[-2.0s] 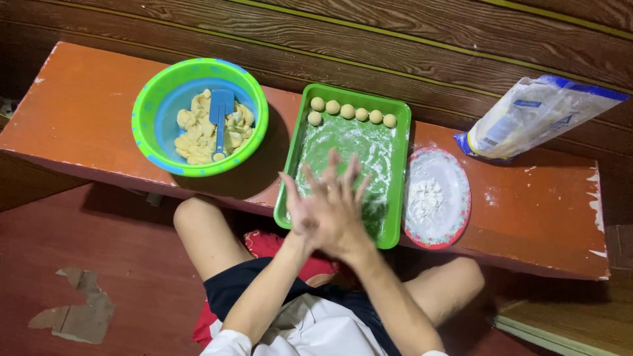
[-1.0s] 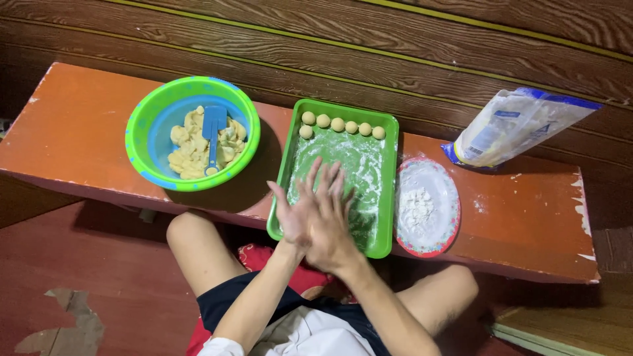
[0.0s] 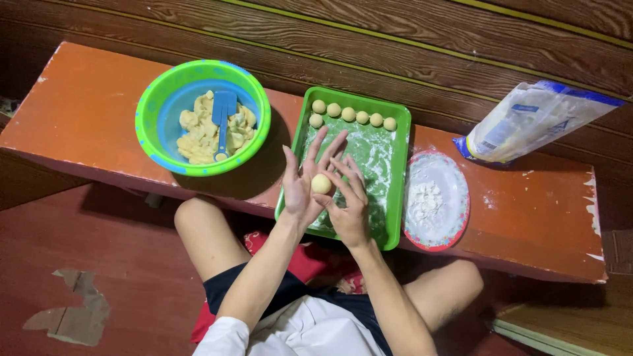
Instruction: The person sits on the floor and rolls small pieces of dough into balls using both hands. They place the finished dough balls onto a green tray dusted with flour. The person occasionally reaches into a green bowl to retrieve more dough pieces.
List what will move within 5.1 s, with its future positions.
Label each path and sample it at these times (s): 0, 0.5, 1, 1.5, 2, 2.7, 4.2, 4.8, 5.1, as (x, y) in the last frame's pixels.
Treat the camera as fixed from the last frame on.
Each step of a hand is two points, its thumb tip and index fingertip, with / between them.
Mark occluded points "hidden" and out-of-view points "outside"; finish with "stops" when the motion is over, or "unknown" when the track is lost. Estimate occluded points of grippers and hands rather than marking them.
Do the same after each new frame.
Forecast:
round dough ball: (320, 184) (342, 174) (342, 178) (337, 176) (338, 179) (332, 177) (349, 158) (331, 126) (330, 125)
left hand: (279, 147)/(324, 126) (345, 176)/(344, 166) (342, 169)/(348, 170) (330, 176)/(336, 167) (335, 175)/(339, 168) (338, 176)/(335, 169) (318, 189)/(319, 183) stops
right hand: (310, 196)/(322, 169) (335, 181)/(345, 163) (333, 186)/(346, 163) (336, 184)/(344, 166) (332, 186)/(340, 165) (330, 185)/(335, 166) (337, 165)/(346, 149) (322, 132)/(335, 119) (323, 132)/(337, 118)

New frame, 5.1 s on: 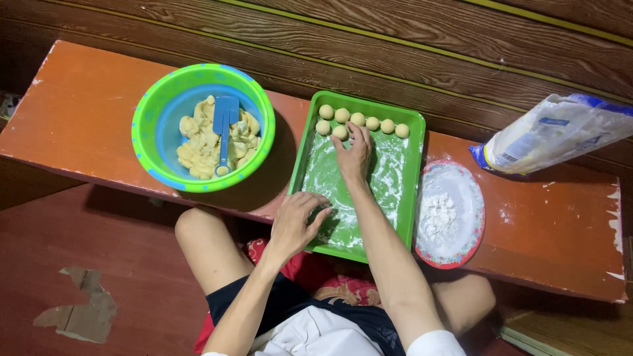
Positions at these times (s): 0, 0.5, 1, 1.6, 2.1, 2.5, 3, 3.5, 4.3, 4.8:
blue spatula: (225, 129) (225, 129) (225, 129) (225, 129) (222, 129) (211, 95) (221, 94) (243, 127) (236, 125) (232, 132)
large lump of yellow dough: (206, 139) (206, 139) (206, 139) (206, 139) (206, 139) (206, 139) (206, 139) (206, 139) (203, 129) (207, 125)
left hand: (329, 211)/(329, 204) (329, 211)/(329, 205) (329, 211)/(329, 205) (329, 212)/(328, 206) (200, 162)/(188, 117) (219, 167)/(202, 103) (220, 152)/(209, 123) (222, 144)/(215, 122) (220, 118)/(221, 115) (220, 121)/(217, 116)
right hand: (332, 139)/(347, 124) (333, 138)/(346, 128) (335, 137)/(345, 128) (335, 138)/(349, 129) (230, 138)/(233, 132) (239, 129)/(225, 102) (238, 119)/(231, 100) (252, 143)/(254, 137) (242, 138)/(252, 142) (239, 144)/(249, 150)

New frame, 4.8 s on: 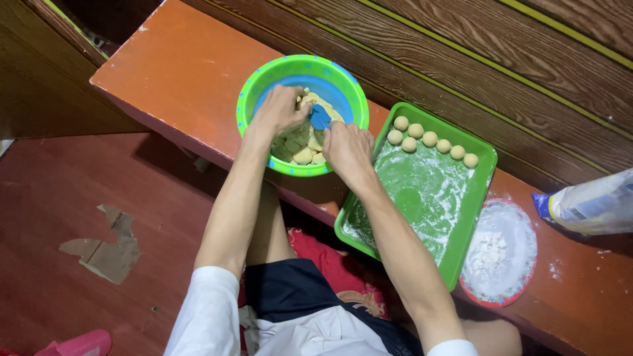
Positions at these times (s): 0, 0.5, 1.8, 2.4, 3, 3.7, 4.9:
blue spatula: (322, 120) (320, 119) (294, 134) (305, 128) stops
large lump of yellow dough: (312, 107) (311, 105) (316, 107) (306, 92) (309, 96) (307, 104) (314, 98)
left hand: (310, 106)/(305, 101) (311, 106)/(307, 101) (306, 80)/(303, 88) (314, 85)/(310, 84) (313, 93)/(318, 92) (301, 77)/(301, 91) (319, 86)/(306, 111)
right hand: (327, 132)/(330, 140) (325, 128)/(327, 125) (304, 138)/(303, 139) (305, 107)/(314, 77) (314, 107)/(315, 107) (328, 104)/(315, 87) (306, 111)/(315, 77)

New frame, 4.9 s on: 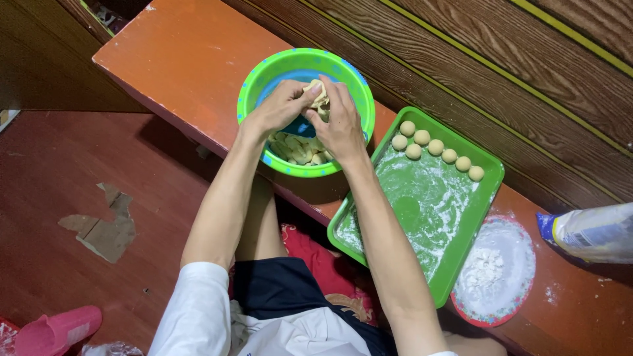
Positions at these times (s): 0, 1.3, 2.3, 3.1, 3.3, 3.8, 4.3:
large lump of yellow dough: (318, 97) (321, 106) (318, 104) (313, 101) (316, 111) stops
left hand: (323, 86)/(308, 110) (325, 84)/(315, 96) (316, 73)/(304, 91) (318, 79)/(310, 86) (317, 79)/(313, 82) (317, 74)/(318, 69) (467, 251)/(469, 188)
right hand: (308, 110)/(320, 76) (316, 104)/(322, 80) (320, 101)/(320, 93) (323, 97)/(319, 92) (335, 101)/(326, 71) (371, 118)/(361, 101) (463, 237)/(478, 199)

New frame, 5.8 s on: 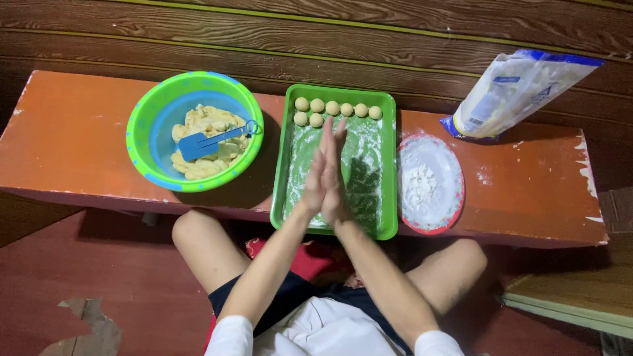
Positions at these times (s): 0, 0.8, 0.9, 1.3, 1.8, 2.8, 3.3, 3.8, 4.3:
small dough piece: hidden (299, 156) (295, 147) (321, 148) (319, 151) hidden hidden (349, 156) (332, 154)
left hand: (341, 178)/(342, 143) (279, 143)/(303, 156) (283, 139)/(296, 144) (305, 135)/(314, 131) (332, 150)/(326, 131) (304, 144)/(315, 170) (353, 176)/(325, 129) (347, 164)/(351, 144) (337, 156)/(338, 151)
right hand: (329, 163)/(331, 122) (324, 168)/(322, 151) (314, 176)/(320, 152) (325, 152)/(329, 152) (330, 149)/(322, 139) (321, 148)/(310, 145) (334, 156)/(332, 124) (355, 139)/(356, 119) (359, 137)/(341, 120)

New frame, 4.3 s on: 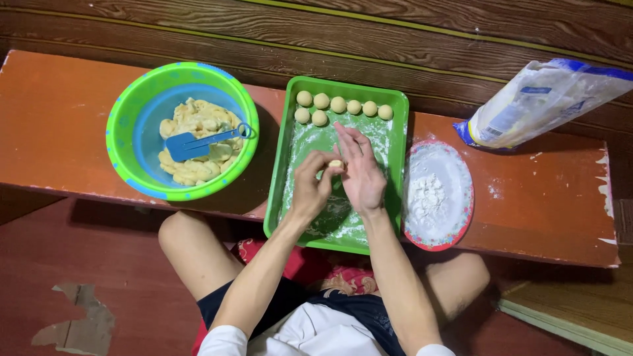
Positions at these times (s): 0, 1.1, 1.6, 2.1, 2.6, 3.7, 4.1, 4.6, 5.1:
small dough piece: (336, 164) (335, 163) (326, 167) (323, 155) (332, 153) (323, 157) (317, 154) (317, 154) (322, 161)
left hand: (342, 165)/(343, 159) (347, 175)/(336, 143) (327, 160)/(335, 166) (331, 157)/(340, 153) (342, 168)/(339, 142) (333, 157)/(334, 153) (316, 148)/(326, 163) (315, 154)/(326, 149) (314, 147)/(329, 148)
right hand: (369, 148)/(349, 127) (344, 153)/(345, 140) (351, 148)/(330, 141) (353, 146)/(332, 141) (361, 147)/(340, 142) (354, 146)/(333, 144) stops

